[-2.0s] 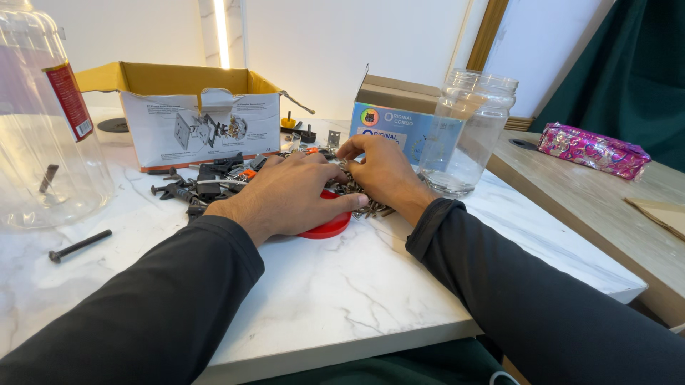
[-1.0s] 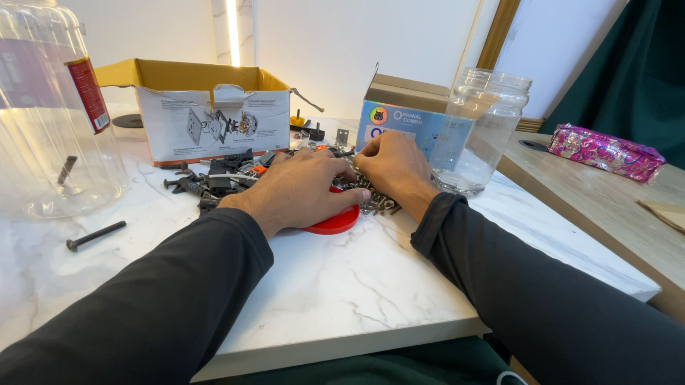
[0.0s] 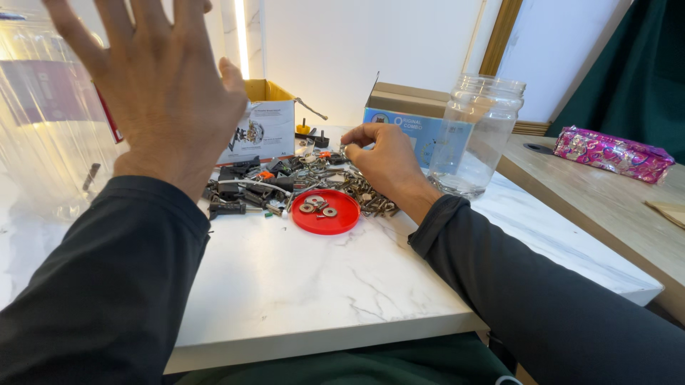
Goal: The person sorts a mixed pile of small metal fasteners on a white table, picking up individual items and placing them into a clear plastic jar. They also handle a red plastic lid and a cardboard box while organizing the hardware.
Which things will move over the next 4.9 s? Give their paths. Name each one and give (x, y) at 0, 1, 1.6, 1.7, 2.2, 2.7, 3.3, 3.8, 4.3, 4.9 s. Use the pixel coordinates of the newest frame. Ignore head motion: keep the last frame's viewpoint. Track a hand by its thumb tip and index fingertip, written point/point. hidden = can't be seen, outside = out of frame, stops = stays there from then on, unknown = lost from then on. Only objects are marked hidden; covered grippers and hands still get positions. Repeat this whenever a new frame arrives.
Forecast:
large ribbed plastic jar with red label: (59, 126) (176, 127) (197, 141) (198, 142) (199, 144) (199, 142) (226, 123) (220, 125) (200, 103) (191, 107)
small dark screw: (344, 145) (336, 132) hidden hidden hidden hidden hidden hidden hidden hidden
left hand: (196, 80)/(180, 15) (286, 116)/(303, 125) (324, 147)/(328, 128) (327, 147)/(327, 133) (331, 146)/(323, 141) (322, 134)/(319, 127) (298, 129)/(250, 53) (259, 181)/(205, 85) (245, 151)/(163, 76) (233, 140)/(149, 80)
right hand: (349, 150)/(346, 147) (342, 137)/(339, 132) (320, 140)/(319, 132) (316, 142)/(317, 138) (309, 156)/(312, 152) (311, 155)/(302, 138) (287, 167)/(289, 152) (295, 155)/(299, 133) (344, 177)/(346, 171) (334, 180)/(341, 175)

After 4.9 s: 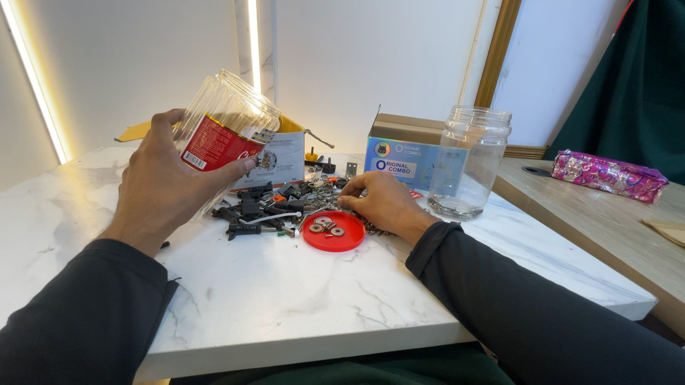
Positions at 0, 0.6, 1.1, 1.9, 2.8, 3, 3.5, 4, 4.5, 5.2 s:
large ribbed plastic jar with red label: (218, 142) (224, 144) (230, 150) (229, 147) (242, 168) (245, 169) (202, 142) (170, 151) (164, 153) (164, 153)
thin silver nail: hidden hidden (340, 206) (350, 176) (346, 146) (332, 157) (347, 178) (354, 177) (354, 180) hidden
left hand: (249, 169)/(180, 120) (255, 174)/(187, 124) (264, 188)/(206, 125) (261, 179)/(198, 124) (276, 208)/(232, 132) (279, 210)/(235, 134) (237, 156)/(145, 102) (212, 141)/(96, 84) (227, 121)/(182, 57) (377, 176)/(359, 136)
right hand: (338, 203)/(345, 198) (337, 207)/(342, 203) (340, 205)/(343, 200) (348, 183)/(349, 176) (360, 148)/(365, 138) (351, 154)/(351, 144) (338, 185)/(337, 179) (349, 183)/(346, 178) (351, 185)/(344, 181) (406, 126)/(393, 128)

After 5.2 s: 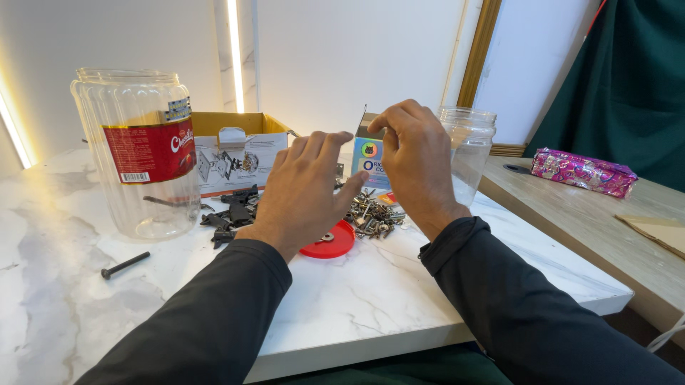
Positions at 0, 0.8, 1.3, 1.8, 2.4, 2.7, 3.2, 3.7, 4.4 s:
thin silver nail: hidden hidden hidden hidden hidden hidden (345, 172) (335, 169) (328, 167)
left hand: (363, 178)/(345, 138) (371, 198)/(351, 188) (353, 197)/(338, 191) (338, 215)/(325, 206) (361, 236)/(341, 194) (368, 243)/(340, 191) (342, 193)/(325, 165) (338, 183)/(329, 162) (322, 174)/(324, 169)
right hand: (390, 128)/(378, 130) (468, 110)/(452, 110) (449, 116)/(435, 114) (337, 189)/(329, 186) (339, 206)/(334, 199) (345, 201)/(339, 194) (347, 174)/(348, 167) (343, 163)/(342, 155) (335, 166)/(331, 161)

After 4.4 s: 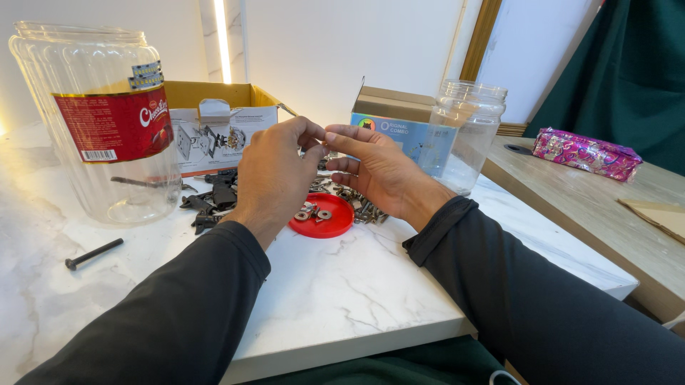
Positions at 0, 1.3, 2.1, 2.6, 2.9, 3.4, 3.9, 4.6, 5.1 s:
thin silver nail: (323, 140) (327, 141) (369, 111) (389, 101) (382, 104) (379, 107) (382, 94) (499, 56) hidden
left hand: (317, 147)/(319, 142) (319, 143)/(322, 144) (323, 136)/(305, 128) (333, 160)/(320, 155) (337, 168)/(326, 168) (334, 175)/(326, 172) (332, 168)/(325, 166) (320, 164)/(313, 166) (326, 171)/(319, 170)
right hand: (332, 138)/(327, 134) (334, 138)/(337, 133) (378, 111)/(375, 122) (394, 104)/(394, 102) (386, 111)/(384, 103) (373, 123)/(381, 100) (377, 102)/(377, 87) (493, 60)/(497, 50) (471, 80)/(474, 80)

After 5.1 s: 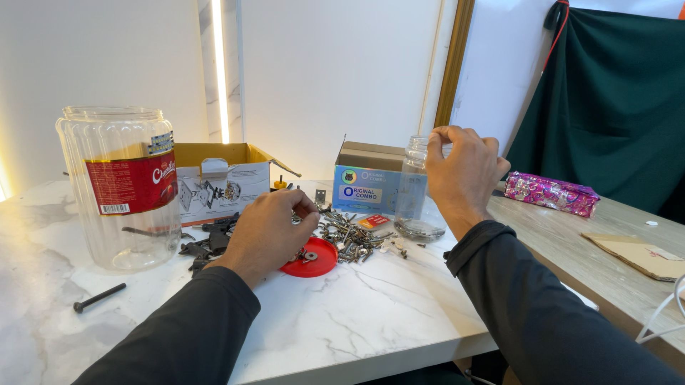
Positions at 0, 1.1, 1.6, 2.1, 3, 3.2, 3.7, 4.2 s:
left hand: (315, 219)/(309, 218) (351, 261)/(329, 220) (350, 259)/(324, 223) (348, 252)/(320, 224) (343, 246)/(325, 226) (341, 246)/(324, 229) (341, 252)/(323, 232) (341, 252)/(322, 233)
right hand: (432, 140)/(435, 139) (342, 210)/(340, 205) (337, 223)/(328, 212) (338, 225)/(330, 221) (330, 223)/(331, 219) (329, 223)/(330, 220) (339, 228)/(334, 222) (336, 233)/(331, 227)

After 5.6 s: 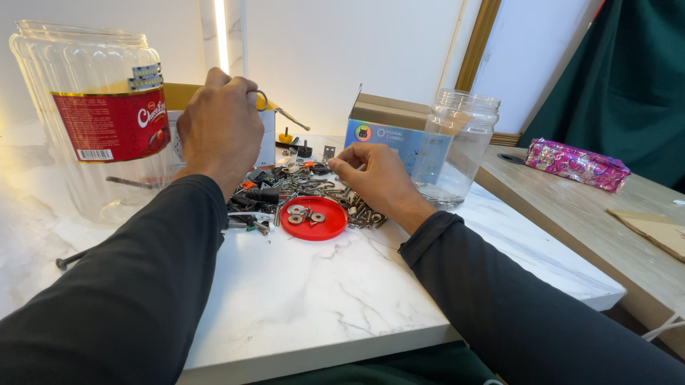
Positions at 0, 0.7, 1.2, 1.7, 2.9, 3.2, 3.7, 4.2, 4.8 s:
left hand: (255, 94)/(253, 94) (246, 107)/(248, 86) (262, 133)/(249, 121) (302, 149)/(299, 140) (310, 179)/(309, 180) (291, 176)/(295, 176) (284, 175)/(295, 166) (280, 171)/(293, 165) (326, 155)/(331, 127)
right hand: (333, 164)/(340, 168) (330, 173)/(338, 179) (330, 175)/(336, 181) (325, 191)/(329, 188) (342, 182)/(346, 179) (352, 184)/(356, 181) (354, 185)/(341, 181) (346, 188)/(334, 184) (327, 168)/(333, 151)

